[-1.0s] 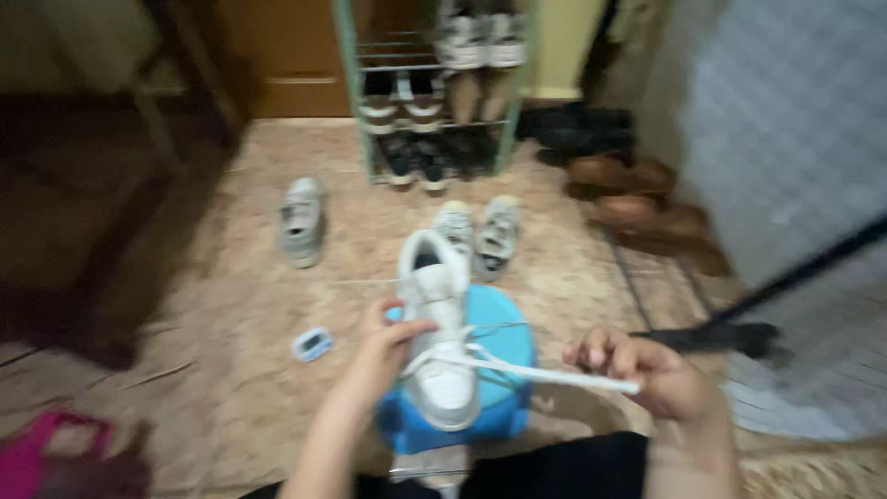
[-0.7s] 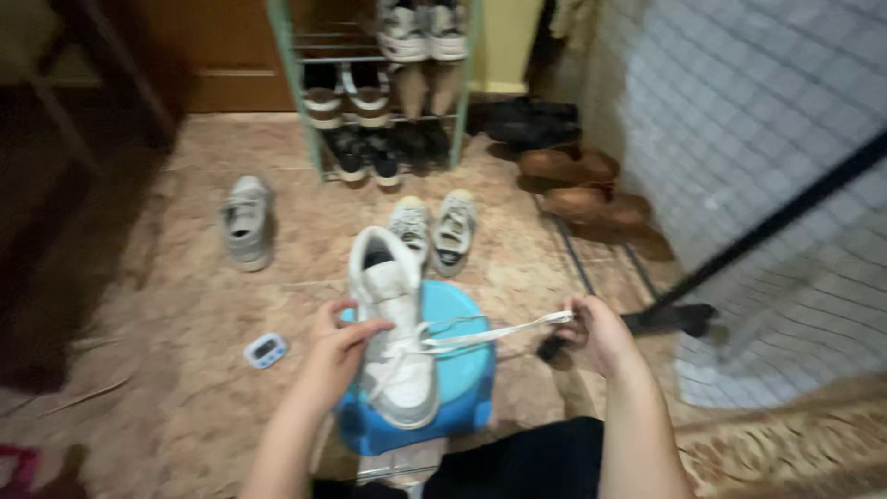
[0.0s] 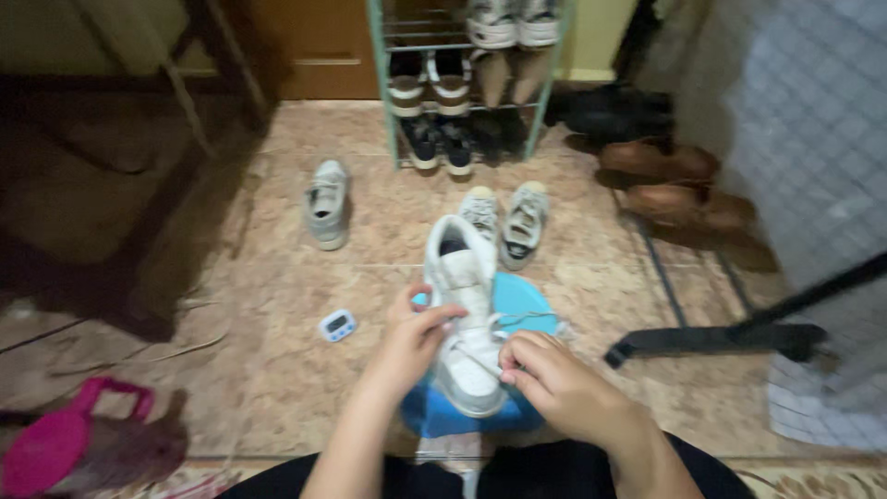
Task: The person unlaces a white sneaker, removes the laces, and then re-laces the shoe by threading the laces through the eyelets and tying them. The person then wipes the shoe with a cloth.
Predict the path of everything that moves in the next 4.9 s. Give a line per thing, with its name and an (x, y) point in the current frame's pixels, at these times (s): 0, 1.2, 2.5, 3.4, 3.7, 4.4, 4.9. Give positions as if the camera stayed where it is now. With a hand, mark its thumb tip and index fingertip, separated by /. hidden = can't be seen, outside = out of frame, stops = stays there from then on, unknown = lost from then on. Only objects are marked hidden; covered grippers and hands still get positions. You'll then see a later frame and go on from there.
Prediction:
white shoelace: (491, 353) (467, 349) (613, 334) (697, 291) (652, 381) (657, 380) (661, 379)
pink checkered cloth: hidden (197, 496) (197, 496) (197, 496) (197, 496) (197, 496) outside
left hand: (445, 330)/(460, 312) (449, 342)/(454, 334) (491, 349)/(480, 318) (490, 348)/(481, 316) (457, 331)/(454, 308) outside outside
right hand: (508, 379)/(514, 372) (483, 367)/(504, 351) (702, 330)/(712, 341) (721, 281)/(721, 282) (686, 304)/(694, 301) outside outside

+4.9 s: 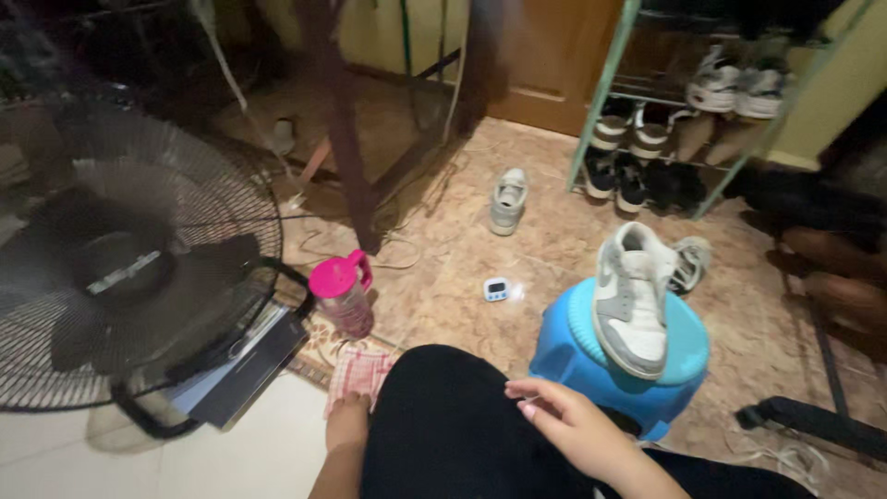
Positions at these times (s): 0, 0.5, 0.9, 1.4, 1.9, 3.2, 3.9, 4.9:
white and grey high-top sneaker: (632, 301) (632, 301) (632, 301) (645, 309) (671, 295) (652, 295) (650, 299) (641, 301)
pink checkered cloth: (360, 377) (412, 347) (714, 352) (716, 406) (697, 422) (725, 383) (765, 360) (706, 302)
left hand: (368, 412)/(366, 405) (375, 351)/(387, 321) (600, 307)/(602, 292) (639, 265)/(647, 246) (661, 345)/(669, 334) (642, 371)/(660, 348) (629, 272)/(623, 258) (610, 278)/(593, 262)
right hand: (526, 411)/(510, 391) (552, 368)/(537, 344) (735, 361)/(735, 345) (732, 396)/(740, 388) (715, 410)/(716, 394) (736, 381)/(744, 379) (779, 347)/(774, 339) (678, 330)/(653, 295)

